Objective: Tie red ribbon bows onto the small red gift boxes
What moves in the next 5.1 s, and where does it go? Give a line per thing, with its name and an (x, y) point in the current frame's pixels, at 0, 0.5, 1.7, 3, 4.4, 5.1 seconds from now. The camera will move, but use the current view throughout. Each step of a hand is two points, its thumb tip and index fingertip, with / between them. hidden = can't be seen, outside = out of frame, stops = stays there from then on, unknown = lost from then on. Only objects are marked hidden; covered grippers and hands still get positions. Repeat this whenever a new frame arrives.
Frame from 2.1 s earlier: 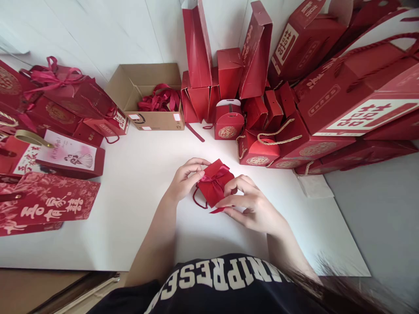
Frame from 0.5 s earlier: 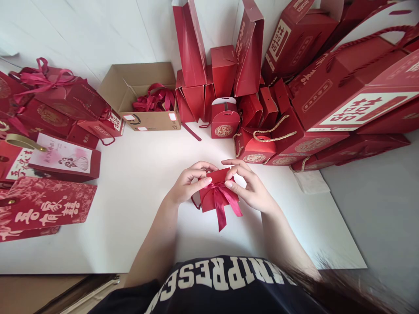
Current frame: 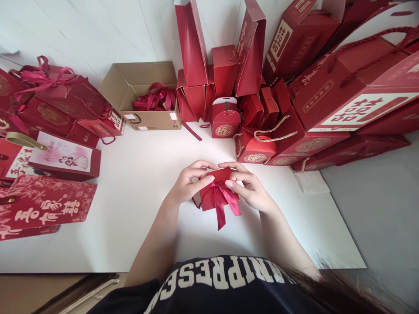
left hand: (213, 177)/(203, 190) (209, 175)/(201, 188) (219, 183)/(203, 186) (220, 187)/(217, 187) (193, 198)/(186, 213) (191, 199)/(184, 211)
right hand: (226, 183)/(233, 194) (228, 179)/(233, 193) (231, 177)/(232, 192) (224, 172)/(226, 183) (227, 176)/(237, 188) (232, 170)/(229, 184)

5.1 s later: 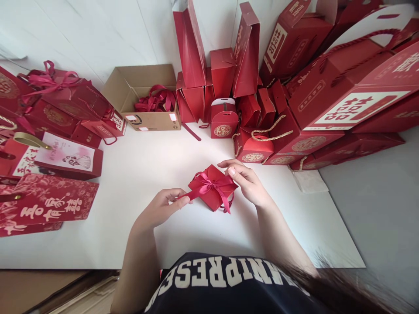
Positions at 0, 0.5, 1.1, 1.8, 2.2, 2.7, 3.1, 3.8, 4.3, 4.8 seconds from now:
small red gift box with ribbon bow: (213, 188) (213, 188) (214, 190) (211, 190) (206, 185) stops
left hand: (189, 197)/(182, 209) (198, 182)/(206, 168) (202, 186)/(212, 179) (201, 185)/(203, 186) (190, 178)/(193, 175) (195, 186)/(199, 185) (196, 188)/(195, 189) (192, 186)/(192, 187) (194, 173)/(180, 184) (193, 174)/(178, 185)
right hand: (228, 169)/(226, 183) (228, 175)/(227, 178) (224, 179)/(221, 176) (218, 204)/(224, 197) (215, 199)/(219, 189) (219, 189)/(215, 189) (219, 188)/(215, 188) (218, 188)/(215, 188) (220, 185)/(219, 189) (220, 184)/(227, 197)

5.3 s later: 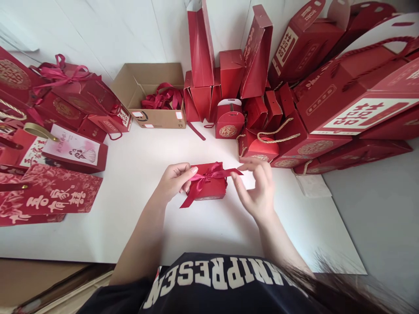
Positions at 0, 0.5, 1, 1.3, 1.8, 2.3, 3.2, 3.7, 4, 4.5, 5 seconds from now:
small red gift box with ribbon bow: (208, 181) (203, 181) (206, 184) (207, 184) (208, 187) (213, 191) (216, 196) (215, 194) stops
left hand: (198, 169)/(186, 182) (202, 175)/(181, 180) (201, 176)/(182, 181) (204, 179)/(183, 182) (205, 180)/(185, 183) (212, 187)/(189, 188) (212, 205)/(193, 194) (211, 203)/(193, 193) (206, 182)/(192, 192) (205, 185)/(191, 192) (210, 188)/(191, 193)
right hand: (233, 176)/(237, 171) (209, 201)/(203, 200) (237, 191)/(229, 187) (229, 180)/(231, 175) (231, 198)/(234, 199) (231, 173)/(226, 176) (220, 185)/(231, 190) (222, 178)/(230, 190) (225, 176)/(228, 190) (224, 178)/(232, 191) (225, 177)/(226, 187)

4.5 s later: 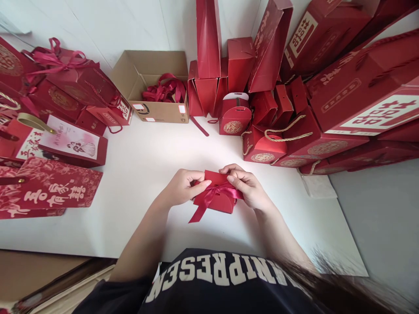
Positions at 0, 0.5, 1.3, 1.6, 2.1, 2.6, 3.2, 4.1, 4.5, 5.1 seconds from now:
small red gift box with ribbon bow: (217, 192) (216, 191) (210, 179) (208, 177) (210, 178) (211, 178) (210, 178) (212, 178) stops
left hand: (209, 183)/(193, 190) (214, 186)/(193, 191) (205, 174)/(183, 179) (205, 172)/(184, 178) (204, 171)/(190, 180) (205, 175)/(186, 180) (205, 175)/(187, 180) (209, 175)/(192, 182) (209, 175)/(188, 181) (202, 165)/(193, 181)
right hand: (229, 177)/(236, 190) (230, 176)/(230, 186) (230, 195)/(236, 197) (239, 192)/(242, 196) (226, 178)/(231, 171) (226, 184)/(228, 198) (233, 179)/(234, 192) (225, 178)/(230, 187) (237, 181)/(244, 190) (206, 198)/(204, 184)

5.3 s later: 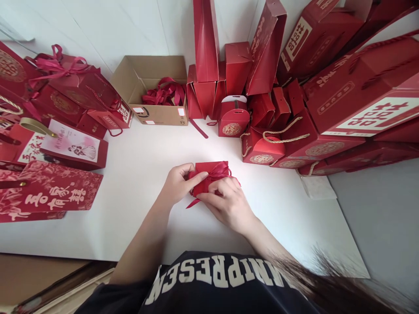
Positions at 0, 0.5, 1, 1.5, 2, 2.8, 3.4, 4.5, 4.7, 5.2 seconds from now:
small red gift box with ribbon bow: (210, 179) (207, 179) (208, 184) (209, 186) (207, 187) (208, 178) (210, 176) (210, 176) (207, 177) (205, 199)
left hand: (206, 173)/(190, 181) (204, 171)/(186, 181) (205, 179)/(183, 182) (202, 172)/(191, 187) (201, 172)/(189, 184) (198, 169)/(186, 180) (198, 166)/(186, 178) (197, 166)/(189, 180) (200, 169)/(183, 179) (201, 185)/(186, 186)
right hand: (205, 198)/(197, 196) (210, 209)/(208, 205) (220, 182)/(214, 170) (226, 180)/(215, 170) (220, 186)/(213, 165) (223, 177)/(219, 160) (226, 175)/(220, 158) (227, 176)/(222, 167) (232, 172)/(232, 154) (219, 192)/(220, 201)

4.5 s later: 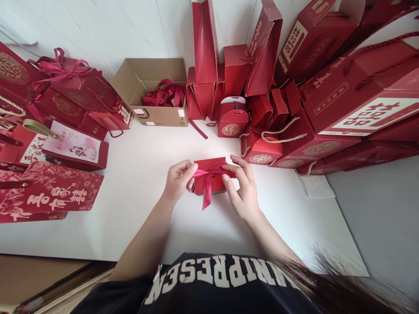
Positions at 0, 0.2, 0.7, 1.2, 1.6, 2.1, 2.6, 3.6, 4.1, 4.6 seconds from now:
small red gift box with ribbon bow: (210, 176) (207, 177) (205, 199) (211, 202) (213, 204) (213, 205) (213, 203) (203, 160) (202, 161) (187, 147)
left hand: (197, 166)/(189, 180) (200, 169)/(183, 179) (201, 185)/(186, 186) (212, 194)/(192, 188) (214, 204)/(193, 191) (208, 211)/(213, 171) (201, 215)/(214, 175) (202, 175)/(191, 149) unknown
right hand: (226, 176)/(222, 167) (231, 172)/(231, 154) (219, 192)/(219, 200) (221, 184)/(227, 197) (218, 182)/(227, 195) (221, 179)/(219, 184) (231, 169)/(222, 176) (225, 171)/(222, 161) (220, 170)/(217, 160) (222, 169)/(221, 163)

